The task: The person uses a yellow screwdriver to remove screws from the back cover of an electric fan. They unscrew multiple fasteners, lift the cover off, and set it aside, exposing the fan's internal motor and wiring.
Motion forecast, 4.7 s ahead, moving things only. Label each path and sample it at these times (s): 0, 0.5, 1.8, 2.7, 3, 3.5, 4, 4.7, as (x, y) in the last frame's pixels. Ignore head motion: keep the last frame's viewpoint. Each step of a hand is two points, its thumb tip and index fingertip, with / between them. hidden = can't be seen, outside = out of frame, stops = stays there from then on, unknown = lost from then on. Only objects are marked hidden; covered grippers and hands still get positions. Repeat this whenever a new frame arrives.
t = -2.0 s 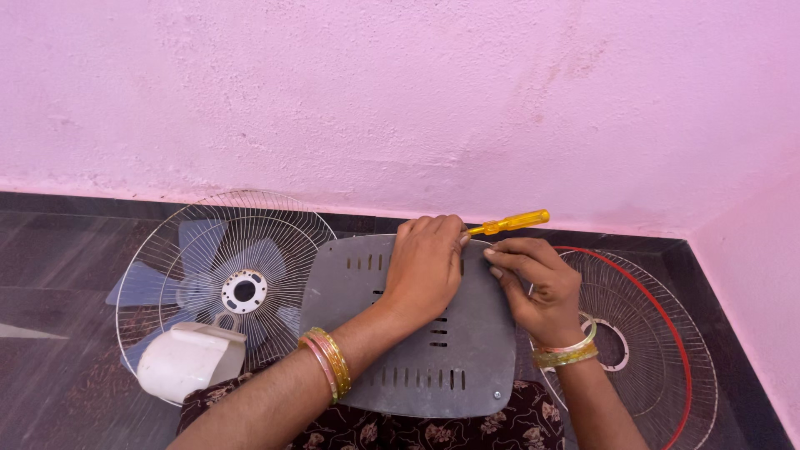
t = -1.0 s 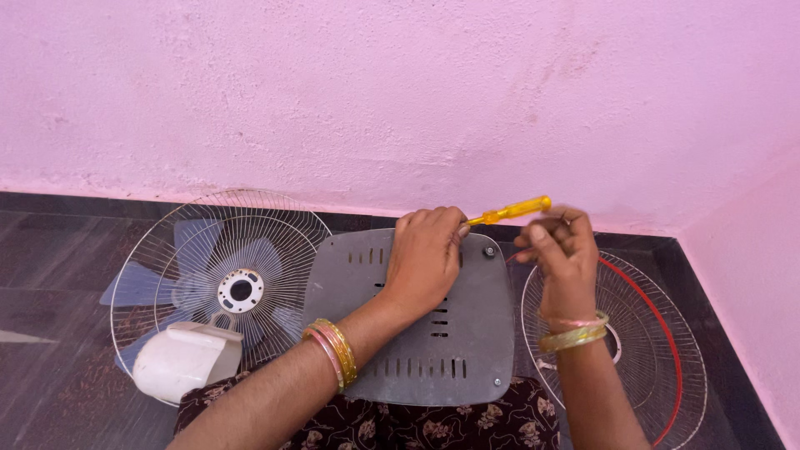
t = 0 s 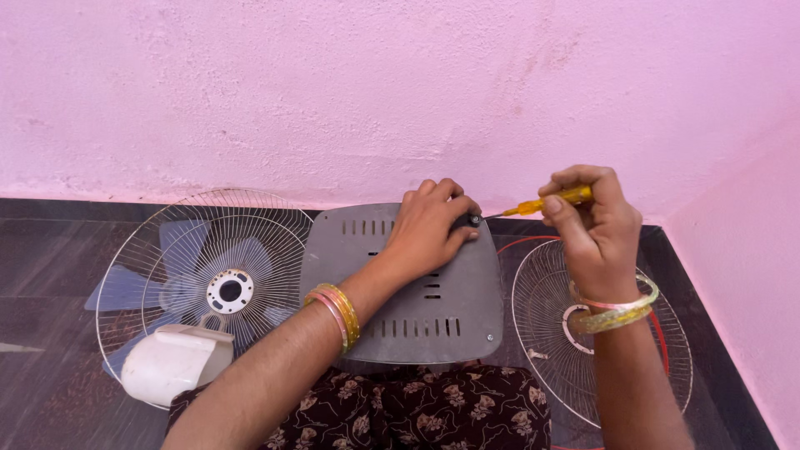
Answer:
yellow screwdriver: (538, 205) (516, 195) (501, 193) (495, 187) (489, 190) stops
left hand: (474, 233)/(476, 214) (472, 222)/(480, 210) (470, 220)/(480, 207) (469, 216)/(477, 205) stops
right hand: (551, 191)/(556, 179) (520, 185)/(523, 169) (510, 199)/(495, 184) (502, 184)/(506, 171) (484, 191)/(512, 187) (485, 173)/(523, 171) (504, 178)/(493, 173) (489, 184)/(517, 185)

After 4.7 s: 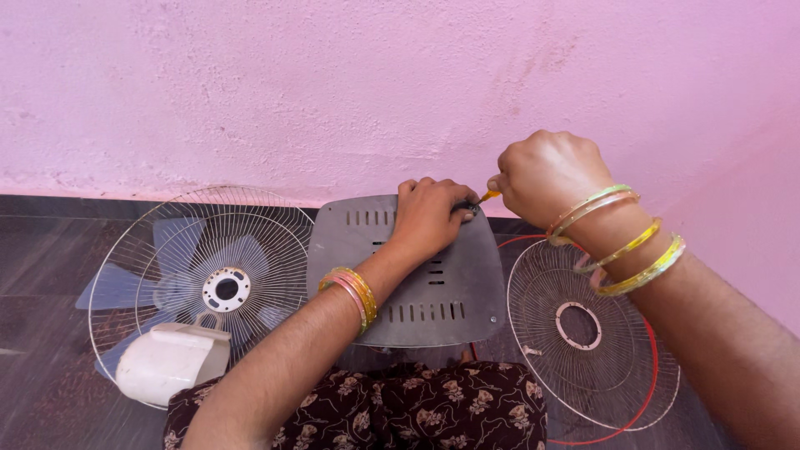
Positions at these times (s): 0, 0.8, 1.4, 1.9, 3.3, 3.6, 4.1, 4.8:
right hand: (492, 185)/(519, 186) (510, 210)/(498, 193) (511, 188)/(507, 177) (498, 205)/(474, 197) (505, 206)/(493, 189) (508, 207)/(502, 198) (509, 203)/(509, 195) (510, 212)/(512, 204)

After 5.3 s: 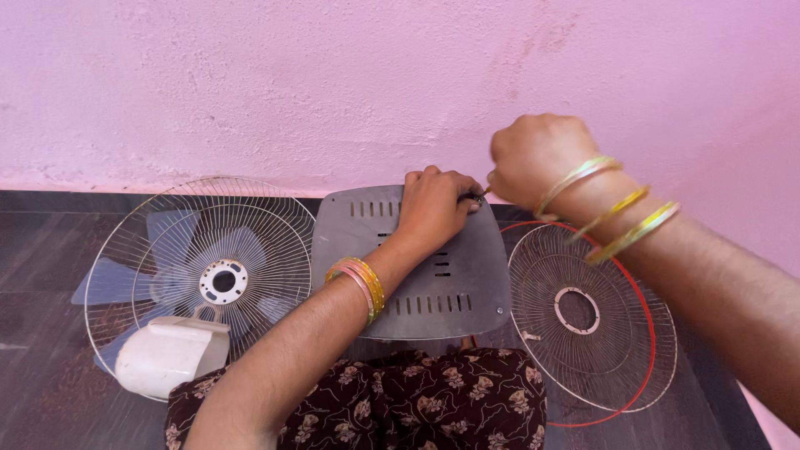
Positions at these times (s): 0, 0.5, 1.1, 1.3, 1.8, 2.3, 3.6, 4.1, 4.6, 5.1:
right hand: (500, 173)/(517, 168) (496, 201)/(469, 181) (503, 178)/(484, 162) (504, 189)/(519, 186) (511, 176)/(502, 178) (509, 193)/(519, 191) (506, 186)/(514, 187) (497, 205)/(514, 203) (504, 206)/(515, 197) (523, 193)/(513, 188)

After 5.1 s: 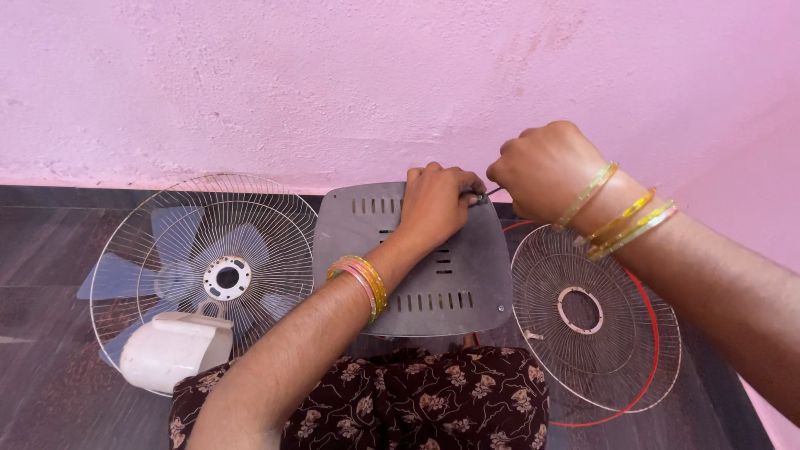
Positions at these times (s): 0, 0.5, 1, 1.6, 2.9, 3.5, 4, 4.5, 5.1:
yellow screwdriver: (496, 190) hidden hidden hidden (546, 238) (504, 227) (505, 231) (592, 319) (571, 423)
fan body with grey vented cover: (411, 260) (412, 259) (414, 259) (414, 257) (407, 252) (401, 241) (400, 242) (395, 226) (399, 230)
left hand: (473, 196)/(482, 192) (471, 195)/(482, 192) (469, 197)/(472, 195) (466, 195)/(477, 190) (465, 192)/(473, 168) (461, 188)/(467, 186) (459, 194)/(466, 173) (457, 197)/(465, 170) (460, 239)/(461, 209)
right hand: (524, 189)/(514, 183) (512, 194)/(503, 188) (501, 200)/(515, 197) (494, 205)/(507, 208) (530, 247)/(523, 239) (490, 237)/(488, 216) (488, 237)/(486, 216) (573, 323)/(570, 311) (554, 414)/(558, 408)

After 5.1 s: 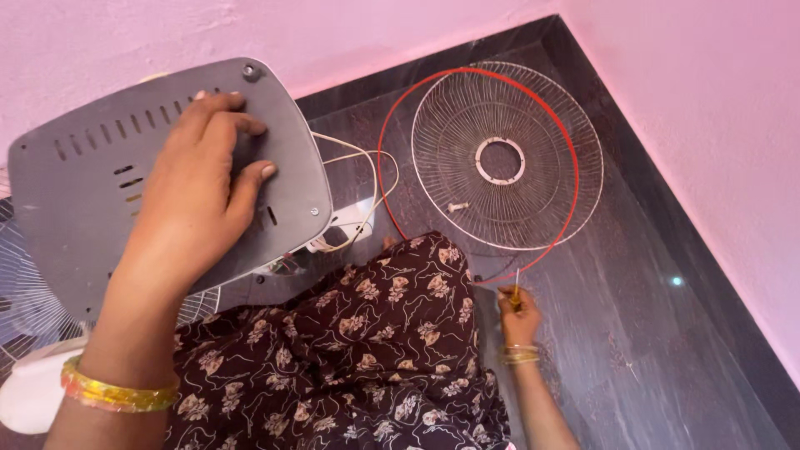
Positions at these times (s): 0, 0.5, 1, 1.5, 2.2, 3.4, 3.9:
yellow screwdriver: (516, 294) (486, 281) (511, 275) (243, 94) (163, 132) (148, 151) (154, 167)
fan body with grey vented cover: (169, 188) (166, 184) (164, 182) (231, 212) (245, 227) (246, 230) (253, 230)
screw with black rubber foot: (478, 278) (485, 275) (494, 272) (220, 114) (157, 165) (138, 193) (148, 195)
left hand: (265, 168)/(248, 131) (268, 180)/(260, 138) (248, 171)/(237, 126) (271, 208)/(260, 187) (130, 210)/(68, 175) (123, 207)/(111, 197) (134, 206)/(128, 197)
right hand: (500, 293)/(502, 285) (478, 279)/(486, 271) (489, 277)/(495, 269) (225, 128)/(225, 113) (152, 170)/(152, 159) (150, 199)/(134, 172) (154, 200)/(141, 182)

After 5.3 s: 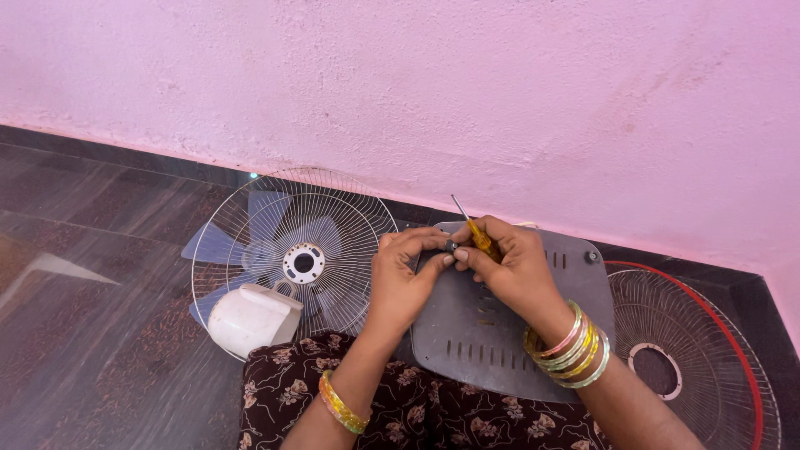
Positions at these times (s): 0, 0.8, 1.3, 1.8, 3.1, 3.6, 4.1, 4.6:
yellow screwdriver: (478, 235) (466, 238) (461, 228) (459, 238) (479, 204) (480, 207) (481, 213) (455, 219)
screw with black rubber foot: (451, 246) (451, 237) (453, 237) hidden (434, 221) (436, 225) stops
left hand: (449, 259)/(448, 243) (446, 242)/(445, 236) (447, 236)/(450, 233) (444, 234)/(445, 237) (428, 221)/(427, 216) (437, 236)/(439, 217) (444, 240)/(442, 220) (444, 240)/(443, 218)
right hand: (459, 250)/(456, 238) (458, 245)/(461, 228) (463, 243)/(460, 224) (462, 245)/(462, 235) (475, 218)/(488, 209) (477, 220)/(487, 212) (468, 225)/(477, 217) (455, 234)/(453, 221)

